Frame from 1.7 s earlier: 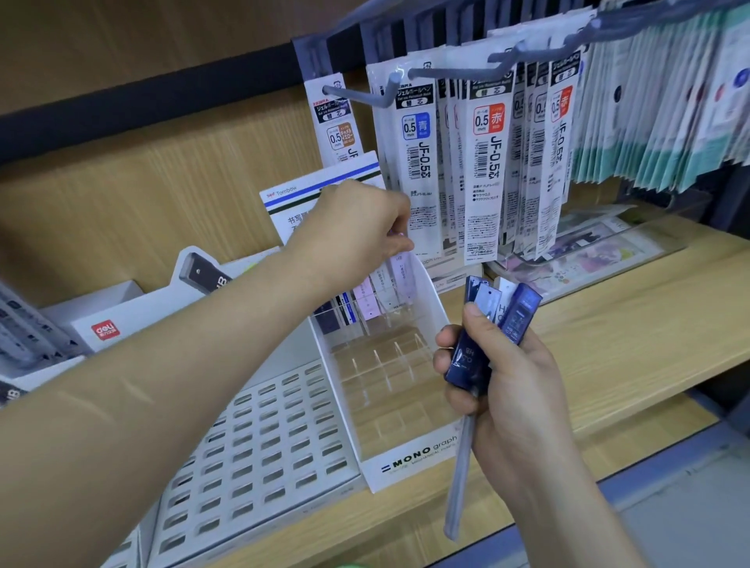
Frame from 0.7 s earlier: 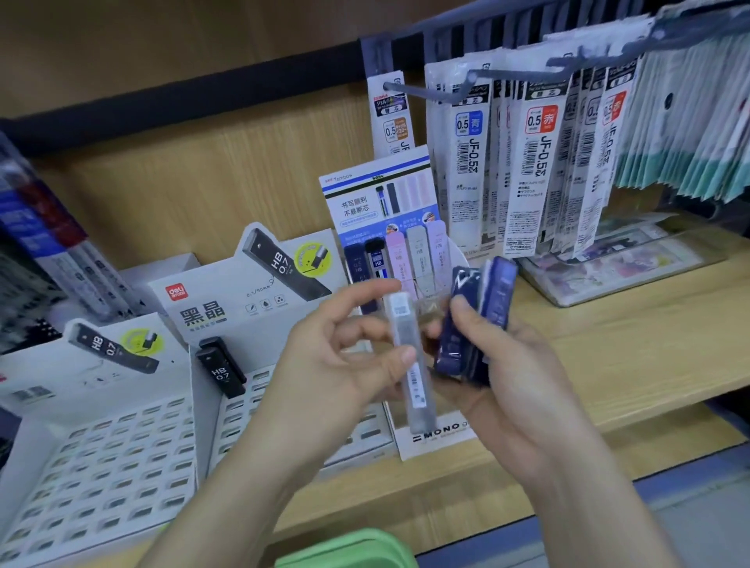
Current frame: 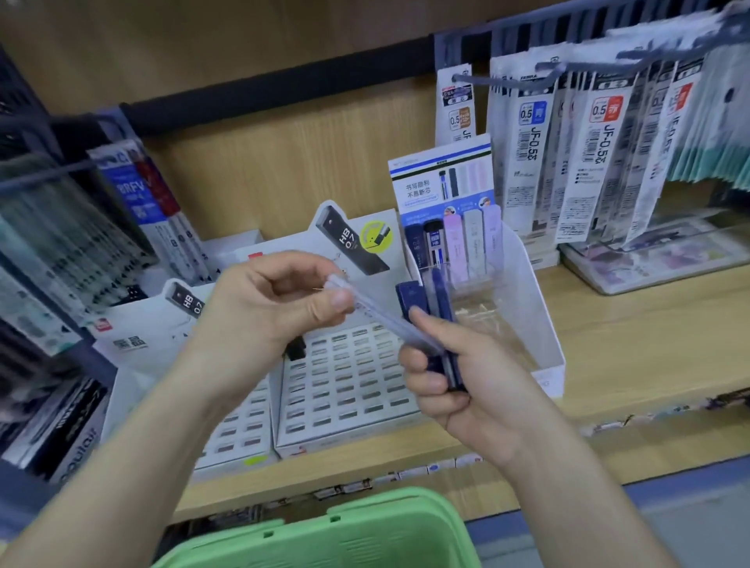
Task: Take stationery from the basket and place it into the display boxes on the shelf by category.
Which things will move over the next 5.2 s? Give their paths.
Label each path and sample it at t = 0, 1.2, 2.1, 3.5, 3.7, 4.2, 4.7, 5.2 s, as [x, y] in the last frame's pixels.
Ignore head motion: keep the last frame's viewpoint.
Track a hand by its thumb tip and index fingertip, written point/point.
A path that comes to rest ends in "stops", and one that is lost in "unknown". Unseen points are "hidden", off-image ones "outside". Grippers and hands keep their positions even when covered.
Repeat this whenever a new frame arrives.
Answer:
clear HB 0.7 lead case: [384, 316] [303, 318] [312, 324] hidden hidden [312, 326] stops
navy MONO lead case: [415, 310] [373, 353] [358, 353] [442, 296] [450, 279] [478, 319] [425, 248] [427, 264]
navy MONO lead case: hidden hidden [372, 351] [486, 286] [498, 283] [516, 290] [532, 290] [509, 288]
blue HB 0.7 lead case: [441, 319] [401, 350] [399, 349] [523, 282] [535, 284] [547, 282] [565, 287] [558, 291]
clear HB 0.7 lead case: hidden hidden [383, 347] [505, 281] [516, 282] [535, 262] [553, 270] [541, 289]
left hand: [359, 299]/[348, 276] [301, 293]/[303, 287] [300, 305]/[309, 295] [425, 299]/[441, 268] [423, 271]/[424, 225] [473, 343]/[515, 273] [425, 232]/[431, 209] [422, 226]/[429, 212]
right hand: [403, 316]/[406, 331] [364, 354]/[364, 361] [356, 368]/[358, 367] [462, 293]/[452, 290] [464, 302]/[469, 290] [510, 260]/[496, 284] [521, 278]/[502, 279] [496, 286]/[498, 283]

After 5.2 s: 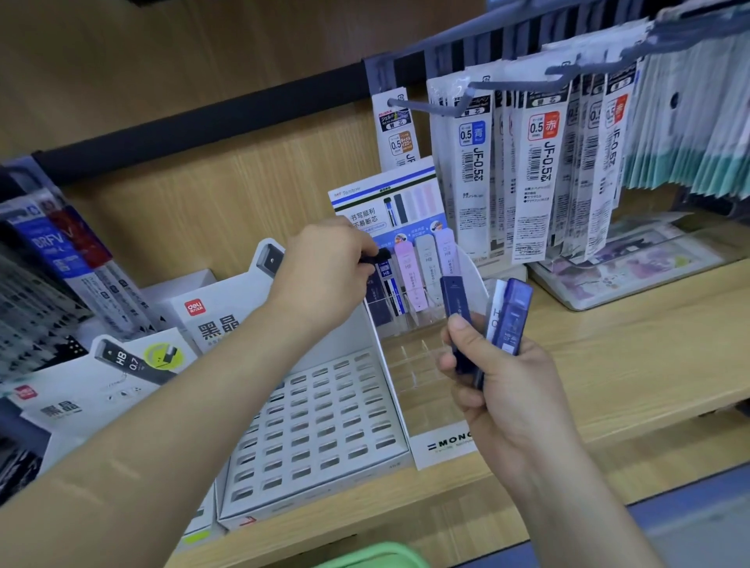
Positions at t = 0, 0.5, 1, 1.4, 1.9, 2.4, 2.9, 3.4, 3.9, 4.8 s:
navy MONO lead case: [377, 299] [366, 264] hidden hidden hidden hidden hidden hidden hidden hidden
navy MONO lead case: [458, 323] [455, 312] [402, 323] [373, 286] [378, 294] [375, 294] [368, 286] stops
blue HB 0.7 lead case: [510, 323] [521, 320] [487, 322] [486, 341] [481, 334] [479, 331] [422, 346] [234, 333] [273, 360] [286, 357]
clear HB 0.7 lead case: [492, 322] [510, 312] [473, 311] [473, 319] [472, 329] [472, 338] [448, 317] [379, 372] [362, 400] [326, 409]
left hand: [369, 258]/[377, 242] [431, 308]/[432, 302] [409, 277]/[415, 262] [379, 255]/[380, 241] [384, 271]/[382, 250] [380, 262]/[375, 245] [411, 326]/[414, 291] [204, 315]/[221, 302] [262, 344]/[269, 331] [283, 362]/[298, 368]
right hand: [444, 321]/[448, 317] [439, 318]/[454, 309] [426, 314]/[425, 322] [462, 319]/[444, 311] [465, 305]/[441, 307] [460, 315]/[430, 306] [423, 318]/[389, 325] [349, 363]/[327, 379] [338, 402]/[315, 404] [307, 421]/[321, 395]

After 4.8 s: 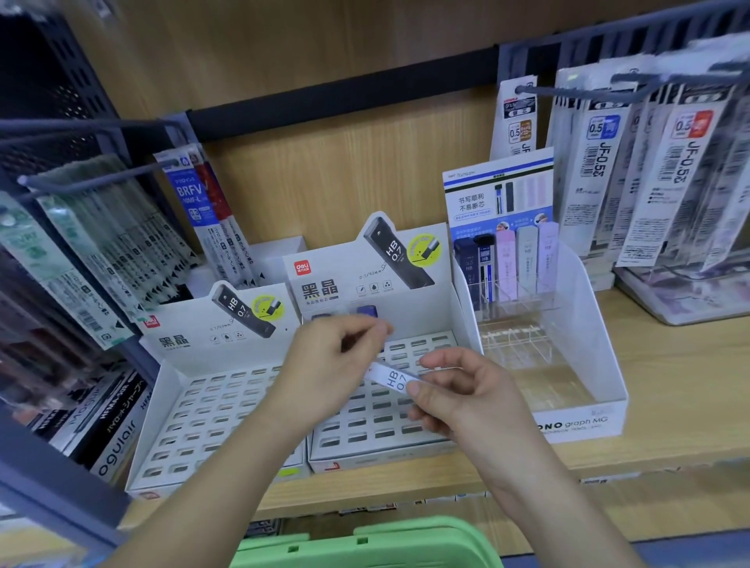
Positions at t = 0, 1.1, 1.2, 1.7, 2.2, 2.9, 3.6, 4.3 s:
clear HB 0.7 lead case: [401, 382] [372, 356] [339, 327] [347, 341] [348, 342] [350, 331] stops
left hand: [383, 328]/[394, 336] [333, 336]/[345, 329] [317, 310]/[323, 300] [340, 323]/[346, 315] [335, 328]/[339, 325] outside outside outside
right hand: [404, 384]/[417, 363] [403, 389]/[406, 364] [413, 387]/[402, 370] [377, 436]/[368, 390] [376, 443]/[373, 393] outside outside outside

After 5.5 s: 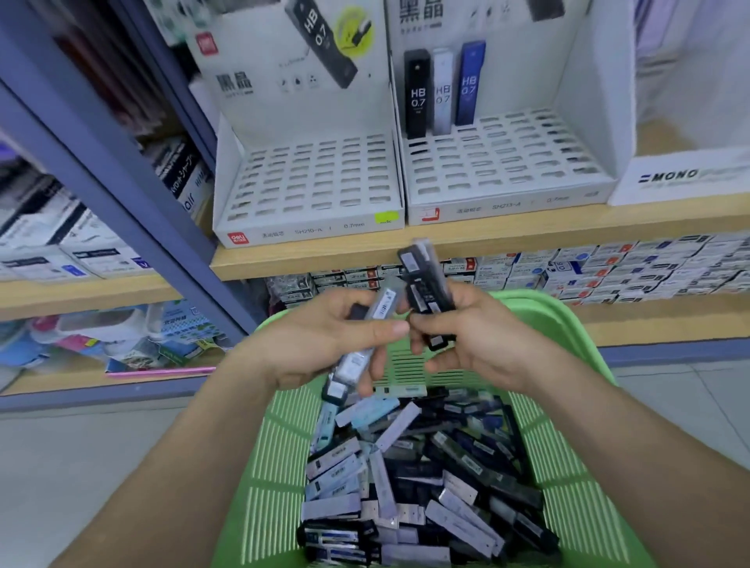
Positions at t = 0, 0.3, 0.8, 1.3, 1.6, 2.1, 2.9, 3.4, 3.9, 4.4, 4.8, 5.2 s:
clear HB 0.7 lead case: [369, 331] [367, 237] [341, 91] [478, 99] [476, 63] [437, 97] [446, 103] [468, 84] stops
blue and white striped lead case: hidden hidden [420, 181] [552, 75] [555, 85] [565, 114] [545, 108] [524, 114] [565, 71] outside outside outside
black 0.5 2B lead case: hidden hidden hidden [575, 84] [572, 103] [589, 110] [573, 111] [562, 93] [627, 35] outside outside outside
black HB 0.7 lead case: [427, 299] [421, 287] [472, 178] [601, 71] [600, 81] [615, 97] [594, 99] [589, 88] [653, 35] outside outside outside
clear HB 0.7 lead case: [434, 269] [422, 240] [490, 143] outside [610, 10] [608, 22] [605, 37] [588, 29] outside outside outside outside
left hand: [404, 329]/[405, 330] [382, 194]/[372, 250] [337, 35]/[394, 78] [452, 88]/[497, 48] [463, 41]/outside [429, 67]/[443, 47] [445, 73]/[449, 63] [502, 71]/[489, 57] [613, 103]/[557, 139] outside outside outside
right hand: [406, 321]/[397, 310] [395, 260]/[385, 276] [414, 219]/[426, 204] [509, 103]/[500, 117] [507, 113]/[500, 122] [545, 114]/[540, 110] [526, 109]/[525, 122] [524, 102]/[504, 122] [565, 57]/[555, 71] outside outside outside

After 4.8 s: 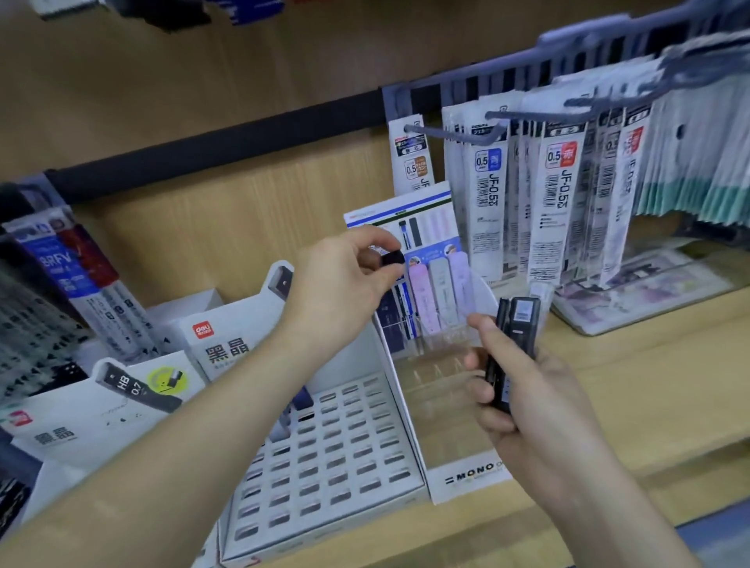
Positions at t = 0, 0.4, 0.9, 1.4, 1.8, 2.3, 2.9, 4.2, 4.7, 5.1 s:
blue and white striped lead case: [402, 295] [407, 313] [406, 309] [405, 305] hidden hidden hidden hidden hidden hidden
black 0.5 2B lead case: [498, 345] [486, 348] [469, 346] [453, 337] [414, 331] [403, 306] stops
black HB 0.7 lead case: [516, 349] [514, 356] [506, 356] [510, 352] [501, 350] [513, 361] [491, 347] [274, 355] [223, 425] [236, 426]
clear HB 0.7 lead case: [539, 305] [525, 293] [504, 289] [535, 298] [510, 292] [539, 305] [523, 326] [412, 378] [340, 438] [345, 433]
left hand: [406, 262]/[405, 248] [408, 282]/[407, 267] [446, 314]/[464, 293] [438, 379]/[424, 368] [417, 307]/[422, 282] [401, 274]/[403, 262] [408, 280]/[410, 268] [264, 318]/[273, 304] [212, 407]/[216, 385] [231, 406]/[242, 390]
right hand: [476, 323]/[461, 328] [477, 333]/[446, 329] [469, 331]/[429, 333] [457, 334]/[464, 333] [452, 331]/[438, 338] [489, 327]/[480, 333] [485, 317]/[451, 315] [403, 354]/[387, 367] [332, 425]/[312, 438] [338, 422]/[320, 421]

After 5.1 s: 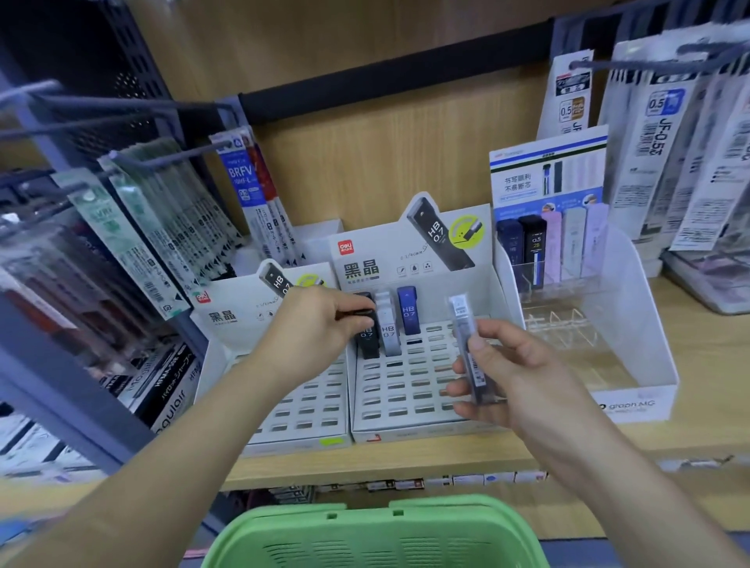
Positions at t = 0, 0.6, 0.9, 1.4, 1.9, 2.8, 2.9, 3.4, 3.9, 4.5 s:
clear HB 0.7 lead case: [472, 349] [433, 350] [437, 354] [378, 323] [384, 336] [385, 342] [385, 342] [385, 342] hidden hidden
left hand: [365, 313]/[373, 303] [405, 336]/[421, 289] [414, 350]/[409, 328] [358, 292]/[358, 280] [383, 314]/[385, 301] [355, 386]/[365, 383] [349, 475]/[362, 479] outside outside outside
right hand: [467, 338]/[454, 333] [441, 362]/[435, 349] [450, 348]/[435, 358] [445, 369]/[433, 355] [428, 410]/[409, 373] [434, 392]/[418, 374] [403, 432]/[390, 433] outside outside outside

